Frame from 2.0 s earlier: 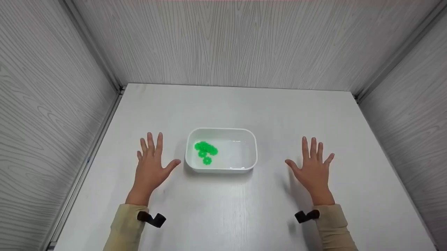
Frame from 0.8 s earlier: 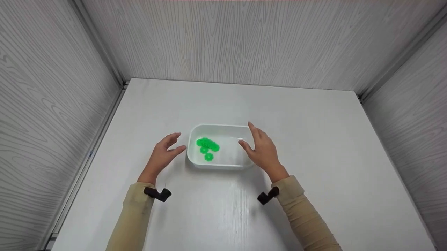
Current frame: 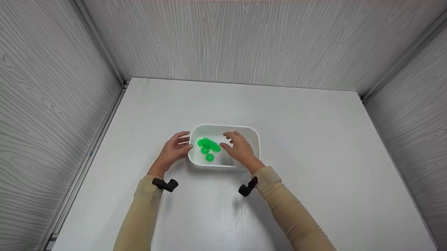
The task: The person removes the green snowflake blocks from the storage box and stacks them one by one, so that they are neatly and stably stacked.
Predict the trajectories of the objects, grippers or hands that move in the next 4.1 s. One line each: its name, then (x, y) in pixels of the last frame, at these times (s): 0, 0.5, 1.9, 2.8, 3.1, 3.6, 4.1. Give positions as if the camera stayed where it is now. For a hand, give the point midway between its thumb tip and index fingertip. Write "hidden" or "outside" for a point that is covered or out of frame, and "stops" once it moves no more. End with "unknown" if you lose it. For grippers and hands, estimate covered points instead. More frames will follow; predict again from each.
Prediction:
green snowflake block: (217, 149) (217, 149) (218, 143) (228, 142) (231, 142) (239, 141) (249, 140)
right hand: (219, 136) (214, 140) (216, 141) (225, 139) (228, 140) (235, 138) (245, 137)

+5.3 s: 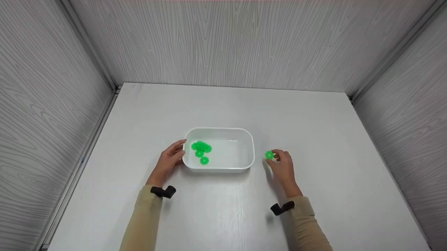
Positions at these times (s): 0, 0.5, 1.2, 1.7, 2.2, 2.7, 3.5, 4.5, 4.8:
green snowflake block: (270, 155) (270, 163) stops
right hand: (266, 152) (267, 160) (267, 160) (265, 152) (254, 145) (244, 140) (227, 137) (208, 143) (207, 146)

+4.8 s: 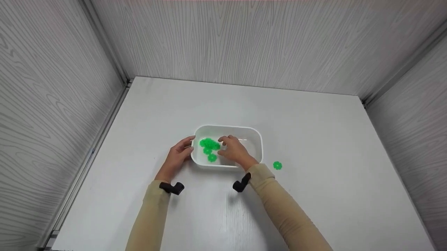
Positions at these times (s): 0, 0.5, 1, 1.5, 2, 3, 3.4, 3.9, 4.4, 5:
green snowflake block: (216, 146) (216, 146) (216, 146) (218, 144) (220, 140) (230, 142) (235, 142) (241, 144) (249, 147) (261, 152)
right hand: (215, 143) (214, 143) (214, 144) (216, 142) (217, 137) (227, 140) (232, 140) (238, 142) (245, 145) (258, 149)

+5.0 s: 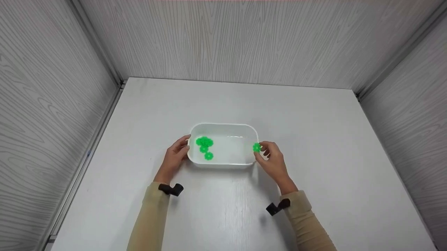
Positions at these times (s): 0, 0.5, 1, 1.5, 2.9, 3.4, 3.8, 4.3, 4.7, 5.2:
green snowflake block: (257, 148) (268, 150) (276, 156) (277, 159) stops
right hand: (254, 145) (265, 148) (272, 154) (274, 157) (272, 154) (268, 150) (259, 145) (246, 142) (234, 140) (218, 142)

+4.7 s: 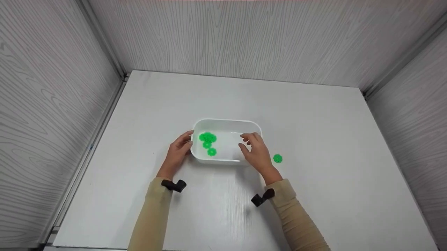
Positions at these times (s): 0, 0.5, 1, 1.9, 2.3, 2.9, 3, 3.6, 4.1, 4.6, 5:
green snowflake block: (212, 151) (212, 151) (212, 151) (212, 151) (212, 151) (211, 148) (211, 147) (218, 144) (223, 143) (229, 140) (234, 141)
right hand: (237, 137) (222, 138) (212, 141) (209, 150) (209, 150) (209, 145) (209, 145) (215, 142) (220, 141) (225, 138) (231, 138)

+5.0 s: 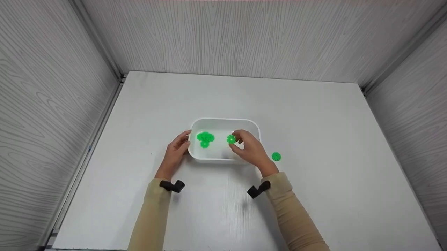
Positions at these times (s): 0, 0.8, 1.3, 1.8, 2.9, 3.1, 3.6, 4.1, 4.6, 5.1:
green snowflake block: (231, 139) (250, 141) (261, 145) (269, 150) (280, 157) (279, 157) stops
right hand: (228, 137) (247, 139) (257, 143) (265, 148) (277, 155) (276, 155) (274, 153) (275, 152) (275, 150) (271, 147)

